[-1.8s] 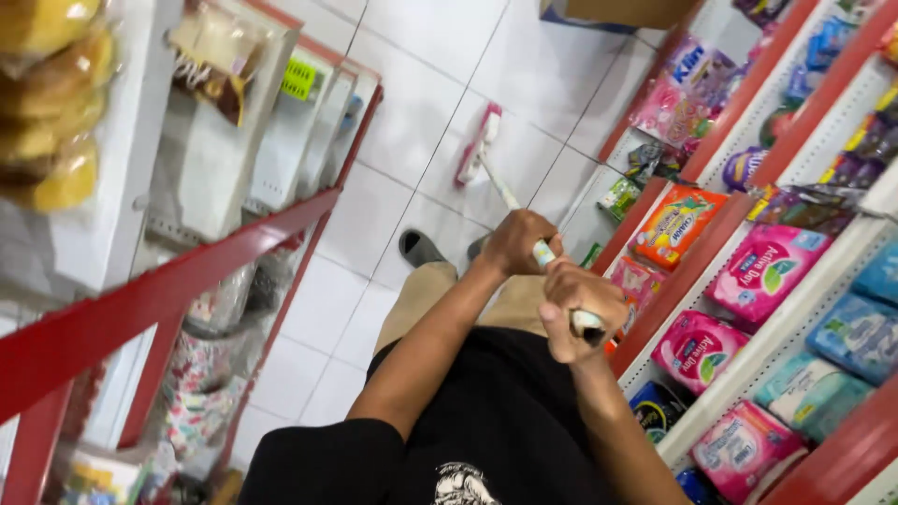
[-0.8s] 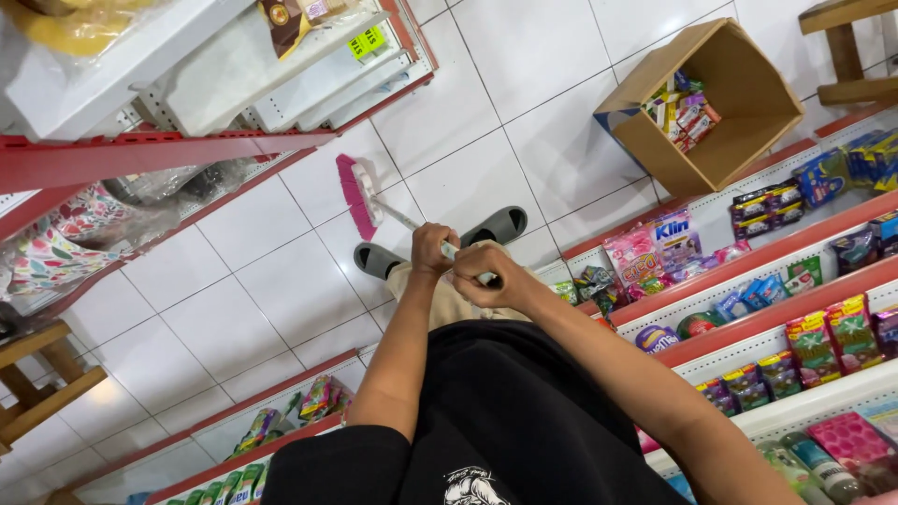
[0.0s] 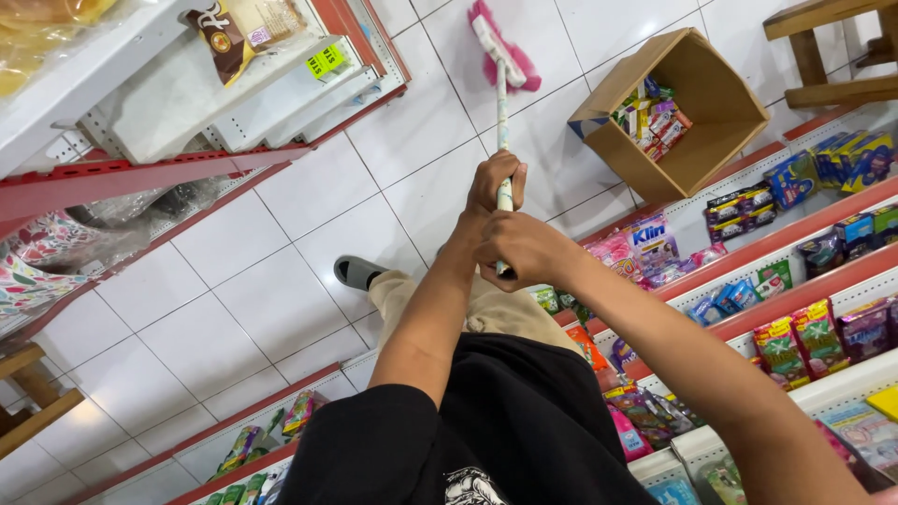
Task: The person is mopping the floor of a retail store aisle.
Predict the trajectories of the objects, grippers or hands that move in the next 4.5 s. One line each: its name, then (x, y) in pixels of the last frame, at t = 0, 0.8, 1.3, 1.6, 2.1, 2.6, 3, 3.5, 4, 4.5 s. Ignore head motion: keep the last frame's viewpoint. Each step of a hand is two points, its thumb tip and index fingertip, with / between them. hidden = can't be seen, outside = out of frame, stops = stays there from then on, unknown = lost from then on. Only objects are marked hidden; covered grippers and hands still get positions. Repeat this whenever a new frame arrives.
pink broom with white patterned handle: (502, 137) (617, 259) (645, 199) (620, 132) outside outside outside outside outside outside
open cardboard box of small colorful packets: (671, 116) (671, 116) (671, 116) (671, 116) (671, 116) (671, 116) outside outside outside outside
left hand: (523, 163)/(511, 180) (639, 325)/(623, 308) (629, 259)/(617, 246) (601, 197)/(584, 189) (569, 63)/(553, 46) (691, 61)/(654, 51) (710, 73)/(681, 64) (817, 106)/(794, 86) (875, 115)/(846, 98) outside/(863, 30)
right hand: (489, 270)/(501, 267) (702, 335)/(709, 369) (634, 235)/(647, 266) (588, 156)/(607, 184) outside outside/(791, 8) outside outside outside outside

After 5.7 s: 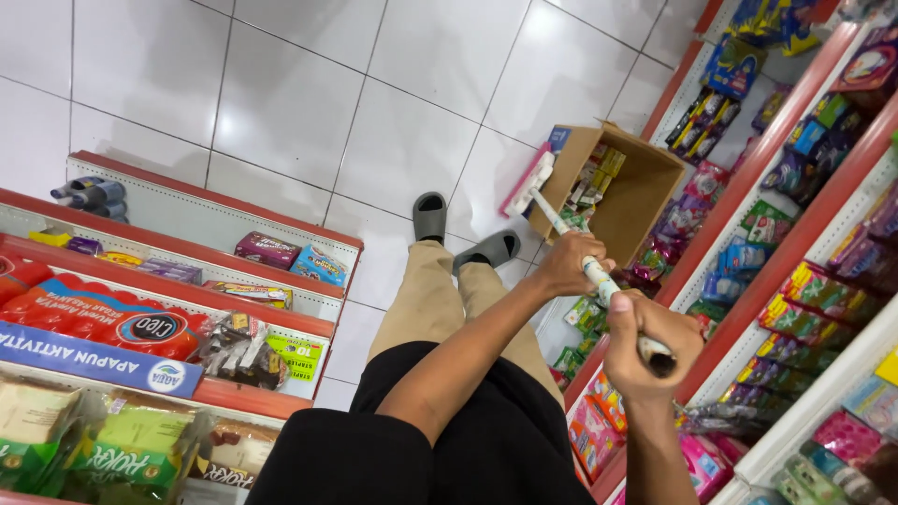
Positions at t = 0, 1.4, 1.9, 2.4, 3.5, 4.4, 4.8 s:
pink broom with white patterned handle: (558, 226) (328, 211) (453, 144) (478, 72) outside outside outside
open cardboard box of small colorful packets: (606, 194) (576, 157) (576, 157) (576, 157) (576, 157) hidden hidden
left hand: (616, 264)/(589, 268) (417, 218)/(410, 224) (523, 147)/(516, 157) (567, 85)/(556, 118) (548, 9)/(535, 30) (87, 28)/(86, 66) outside
right hand: (622, 293)/(619, 330) (439, 278)/(470, 276) (546, 178)/(584, 179) (643, 196)/(702, 189) (530, 106)/(579, 99) outside unknown

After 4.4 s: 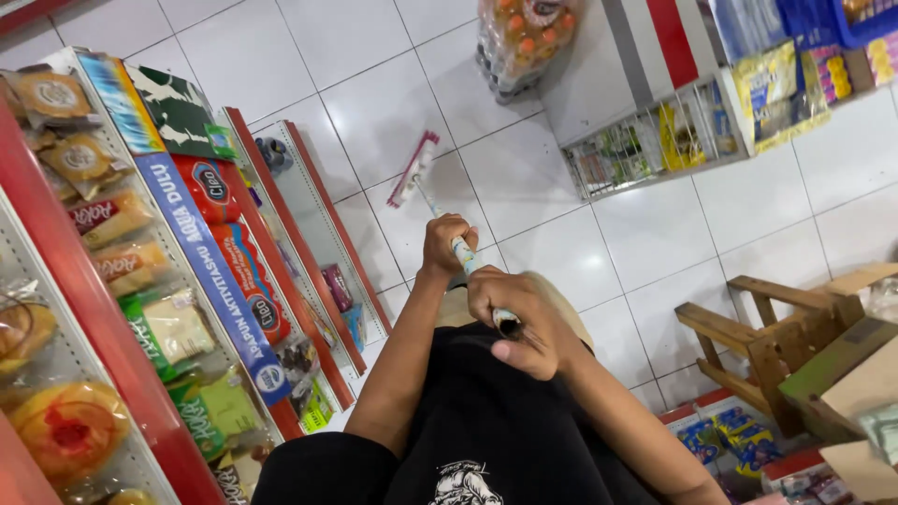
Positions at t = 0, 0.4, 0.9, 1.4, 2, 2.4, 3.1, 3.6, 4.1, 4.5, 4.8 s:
pink broom with white patterned handle: (436, 212) (373, 20) outside outside outside outside outside outside outside outside outside
left hand: (474, 231)/(456, 242) (441, 77)/(424, 90) outside outside outside outside outside outside outside outside outside
right hand: (489, 345)/(505, 322) (431, 32)/(438, 63) outside outside outside outside outside outside outside outside outside

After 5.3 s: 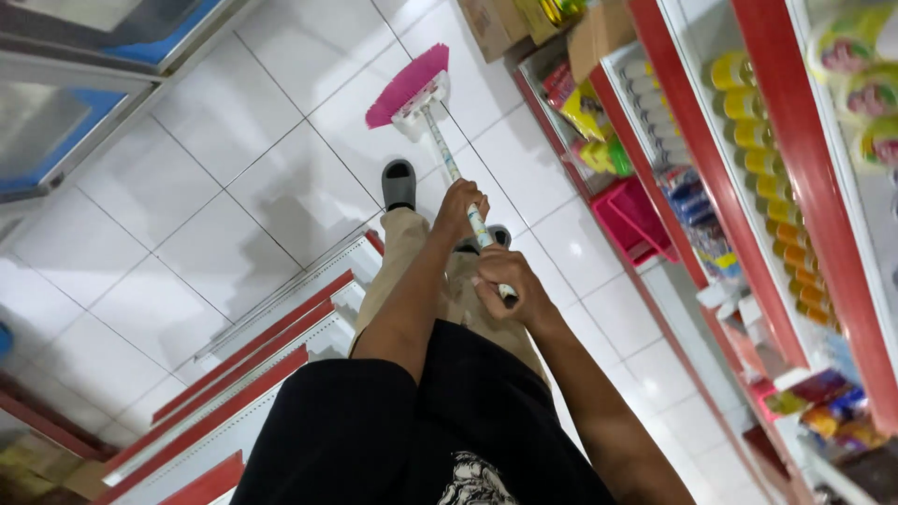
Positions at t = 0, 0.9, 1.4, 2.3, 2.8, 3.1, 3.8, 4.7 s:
pink broom with white patterned handle: (453, 173) (536, 248) (471, 212) (650, 370) (666, 486) (567, 460) (300, 310) (464, 337)
left hand: (484, 201)/(473, 212) (541, 268)/(523, 282) (481, 240)/(468, 247) (607, 367)/(610, 357) (583, 445)/(592, 426) (504, 393)/(508, 392) (256, 244)/(266, 244) (429, 280)/(433, 281)
right hand: (478, 281)/(499, 290) (525, 419)/(549, 408) (474, 306)/(489, 324) (604, 397)/(608, 400) outside outside (368, 298)/(346, 305) (473, 397)/(469, 367)

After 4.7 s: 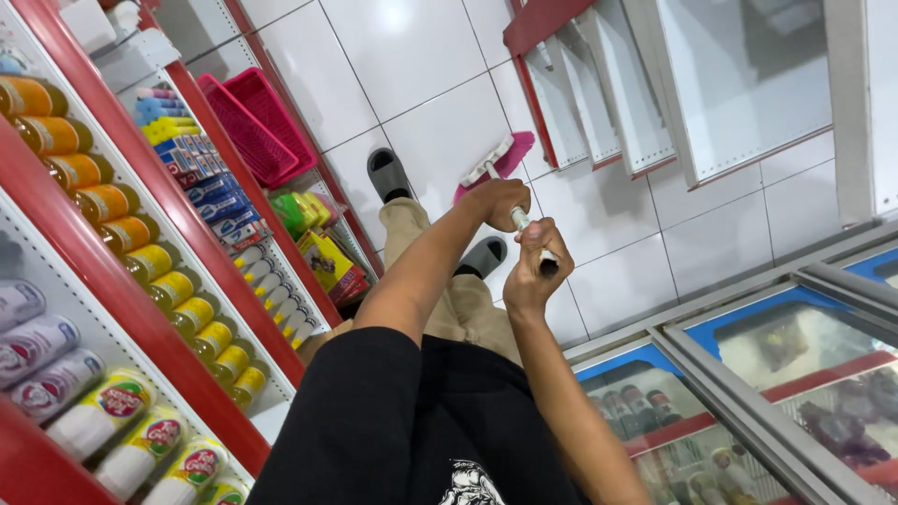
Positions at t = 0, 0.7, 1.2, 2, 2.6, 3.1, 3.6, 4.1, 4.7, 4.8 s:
pink broom with white patterned handle: (505, 195) (434, 7) (454, 46) outside outside outside outside outside outside outside
left hand: (516, 225)/(512, 217) (464, 112)/(469, 102) (529, 129)/(489, 141) outside outside outside outside outside outside outside
right hand: (531, 221)/(521, 248) (494, 92)/(466, 136) (476, 5)/(468, 66) outside outside outside outside unknown

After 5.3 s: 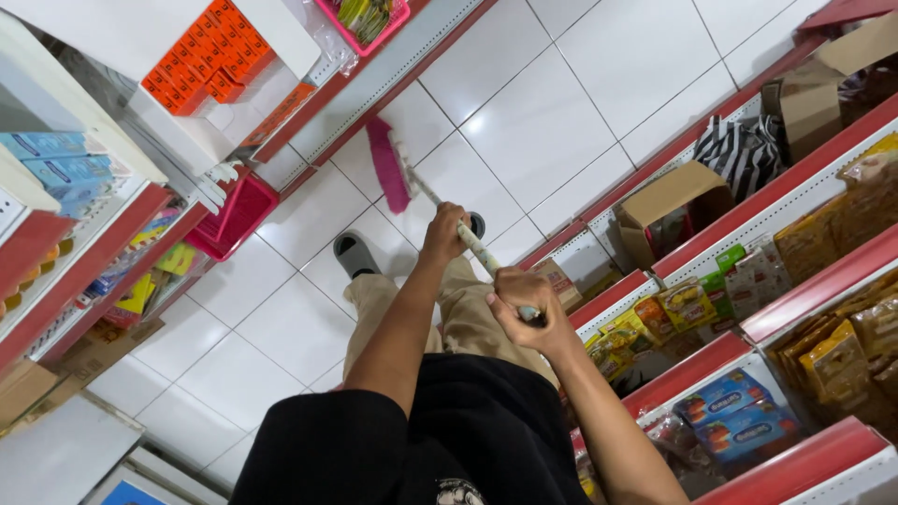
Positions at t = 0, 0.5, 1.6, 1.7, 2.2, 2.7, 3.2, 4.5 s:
pink broom with white patterned handle: (439, 205) (466, 181) (440, 226) (451, 215) (592, 107) (589, 213) (648, 199) (759, 94)
left hand: (470, 217)/(463, 221) (482, 195)/(474, 201) (471, 231)/(465, 233) (475, 222)/(468, 226) (583, 138)/(570, 139) (610, 255)/(587, 259) (584, 271)/(593, 263) (644, 118)/(657, 105)
right hand: (492, 296)/(528, 315) (461, 295)/(493, 312) (541, 282)/(573, 309) (535, 288)/(573, 311) (533, 264)/(542, 275) (762, 365)/(766, 401) (756, 263)/(718, 272) outside/(801, 25)

